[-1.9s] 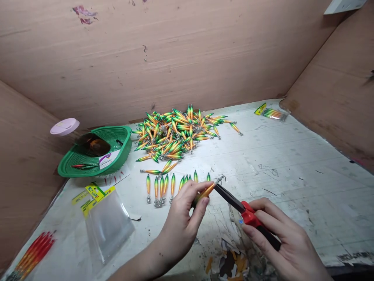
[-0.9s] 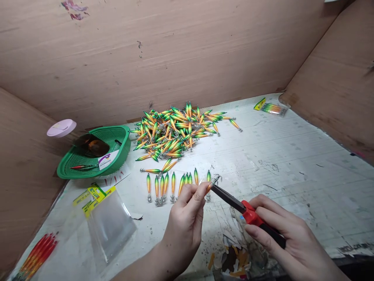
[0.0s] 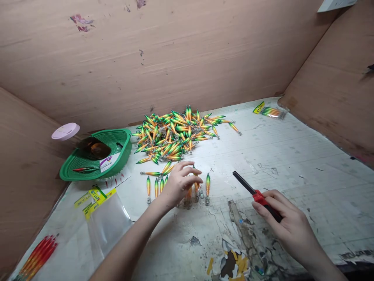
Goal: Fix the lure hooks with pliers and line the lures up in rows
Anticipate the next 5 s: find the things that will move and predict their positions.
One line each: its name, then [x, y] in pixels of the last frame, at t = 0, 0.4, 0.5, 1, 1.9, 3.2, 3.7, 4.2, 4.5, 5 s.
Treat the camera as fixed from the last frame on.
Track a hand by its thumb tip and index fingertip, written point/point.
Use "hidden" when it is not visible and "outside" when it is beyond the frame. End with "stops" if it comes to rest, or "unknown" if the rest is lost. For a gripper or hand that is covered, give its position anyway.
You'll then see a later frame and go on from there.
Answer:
red and black pliers: [259, 198] [256, 198] [255, 198] [255, 201] [246, 217] [250, 214] [252, 213] [262, 191] stops
green and orange lure: [169, 169] [171, 166] [171, 166] [181, 168] [199, 204] [206, 195] [208, 191] [211, 186] [208, 186] [208, 186]
left hand: [197, 179]/[203, 186] [179, 169]/[186, 168] [170, 168]/[175, 168] [183, 168]/[184, 167] [203, 194]/[208, 195] [201, 199]/[208, 201] [209, 195]/[208, 198] [211, 187]/[220, 192] [154, 172]/[160, 172] [159, 172]/[161, 167]
right hand: [254, 204]/[254, 209] [250, 207]/[253, 209] [251, 207]/[253, 208] [251, 209]/[252, 210] [244, 227]/[244, 233] [250, 226]/[253, 236] [253, 223]/[259, 238] [256, 196]/[259, 200] [256, 196]/[258, 198] [253, 194]/[258, 198]

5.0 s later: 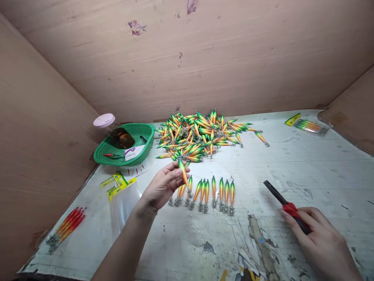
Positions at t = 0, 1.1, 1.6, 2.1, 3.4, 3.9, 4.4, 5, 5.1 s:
red and black pliers: [290, 210] [288, 210] [288, 211] [285, 209] hidden hidden [258, 226] [256, 229] [256, 229]
green and orange lure: [183, 172] [167, 176] [163, 185] stops
green and orange lure: [185, 167] [185, 167] [185, 166] [181, 171] [157, 186] [159, 184] stops
green and orange lure: [164, 156] [164, 156] [164, 156] [164, 156] [164, 156] [161, 160] [198, 192] [208, 209] [207, 209]
left hand: [185, 169]/[185, 166] [173, 178]/[170, 172] [184, 169]/[183, 165] [183, 169]/[183, 168] [159, 175]/[157, 173] [162, 159]/[160, 159] [202, 204]/[201, 186] [209, 216]/[215, 197] [208, 216]/[215, 197]

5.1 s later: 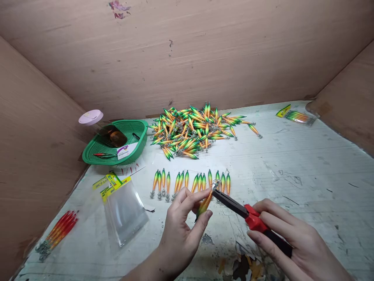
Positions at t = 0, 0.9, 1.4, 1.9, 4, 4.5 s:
green and orange lure: [166, 154] [166, 154] [166, 154] [166, 154] [165, 154] [157, 154]
left hand: [205, 210]/[212, 190] [204, 211]/[207, 191] [204, 213]/[208, 194] [205, 215]/[206, 196] [166, 152]/[161, 152] [160, 154]/[157, 154]

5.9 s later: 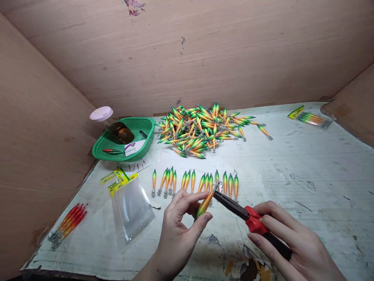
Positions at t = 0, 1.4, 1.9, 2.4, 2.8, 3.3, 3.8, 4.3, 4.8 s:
red and black pliers: [254, 221] hidden hidden [275, 233] [313, 212] [315, 220] [314, 221] [300, 197] [297, 196]
green and orange lure: [205, 205] [236, 183] stops
green and orange lure: [197, 155] [194, 152] [199, 165] [213, 181] [254, 186] [259, 189] [254, 190] [239, 180] [239, 180]
left hand: [208, 212]/[208, 196] [195, 153]/[199, 157] [199, 157]/[195, 154] [222, 175]/[214, 165] [253, 188]/[256, 177] [259, 186]/[256, 175] [253, 187]/[253, 176] [215, 225]/[224, 220] [215, 205]/[217, 180]

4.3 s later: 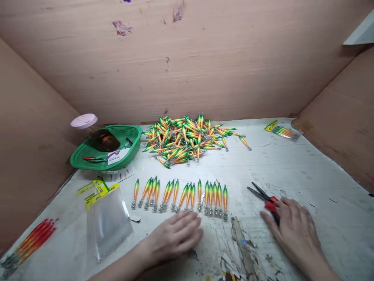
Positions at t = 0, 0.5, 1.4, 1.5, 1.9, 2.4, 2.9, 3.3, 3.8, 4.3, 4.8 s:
green and orange lure: [164, 163] [164, 163] [164, 163] [164, 163] [164, 163] [164, 163] [164, 163] [164, 163] [164, 165] [144, 166] [145, 186]
green and orange lure: hidden hidden hidden hidden hidden hidden hidden hidden hidden [178, 159] [185, 151]
left hand: [193, 236]/[202, 231] [196, 215]/[199, 189] [172, 209]/[167, 186] [173, 213]/[167, 186] [169, 211]/[162, 199] [168, 212]/[160, 204] [168, 207]/[163, 201] [177, 205]/[173, 192] [163, 163]/[163, 163] [142, 167]/[147, 163] [139, 190]/[147, 175]
right hand: [264, 211]/[270, 203] [203, 209]/[206, 185] [196, 200]/[199, 178] [195, 200]/[197, 180] [174, 205]/[175, 199] [176, 202]/[176, 197] [172, 203]/[169, 200] [177, 199]/[175, 196] [186, 176]/[185, 174] [181, 158]/[181, 155] [168, 156]/[168, 151]

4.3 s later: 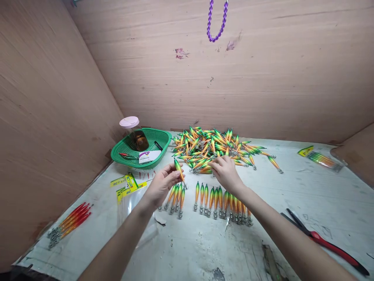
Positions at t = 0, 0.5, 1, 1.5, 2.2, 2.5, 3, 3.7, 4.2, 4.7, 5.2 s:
green and orange lure: [179, 171] [185, 191] [196, 192] [208, 172] [217, 164] [213, 176] [220, 201] [224, 218] [234, 236] [252, 245] [231, 235]
green and orange lure: [206, 169] [216, 163] [227, 156] [233, 153] [237, 160] [256, 179] [274, 208] [275, 231] [242, 238] [256, 248] [240, 243]
green and orange lure: hidden hidden hidden hidden [220, 159] [222, 173] [232, 199] [232, 211] [228, 223] [192, 196] [199, 198]
left hand: [181, 171]/[183, 169] [188, 193]/[189, 180] [199, 190]/[198, 183] [213, 169]/[207, 169] [226, 160]/[218, 159] [225, 177]/[217, 171] [234, 201]/[225, 195] [234, 216]/[225, 207] [240, 235]/[234, 212] [195, 195]/[192, 182] [241, 237]/[246, 237]
right hand: [209, 169]/[209, 166] [197, 165]/[196, 160] [229, 151]/[227, 149] [235, 147]/[233, 146] [241, 151]/[242, 153] [266, 178]/[265, 175] [287, 206]/[284, 203] [285, 237]/[287, 232] [236, 230]/[235, 232] [252, 235]/[250, 238] [247, 263]/[241, 256]

